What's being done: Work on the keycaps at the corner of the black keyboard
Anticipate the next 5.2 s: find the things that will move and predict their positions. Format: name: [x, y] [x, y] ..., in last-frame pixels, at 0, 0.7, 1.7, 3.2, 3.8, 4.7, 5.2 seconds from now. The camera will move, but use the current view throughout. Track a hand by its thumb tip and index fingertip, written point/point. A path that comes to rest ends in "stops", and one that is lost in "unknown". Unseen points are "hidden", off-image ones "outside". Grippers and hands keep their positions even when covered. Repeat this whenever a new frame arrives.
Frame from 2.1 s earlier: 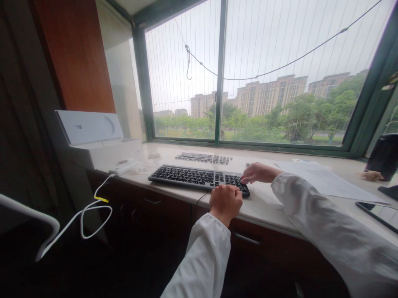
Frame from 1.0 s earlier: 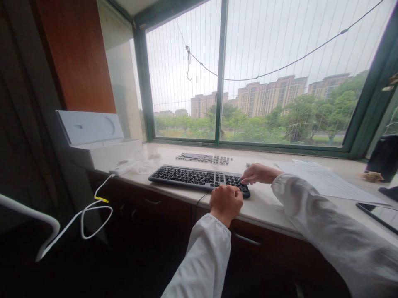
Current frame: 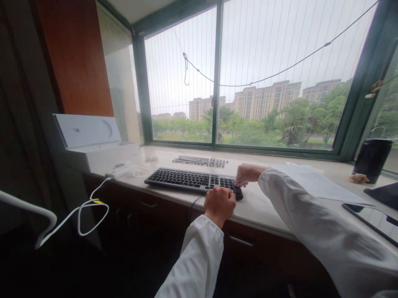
left hand: [231, 193]/[233, 196] [230, 194]/[233, 194] [230, 194]/[233, 194] [234, 189]/[236, 186] [234, 188]/[235, 183] [234, 190]/[232, 191] [234, 189]/[232, 191]

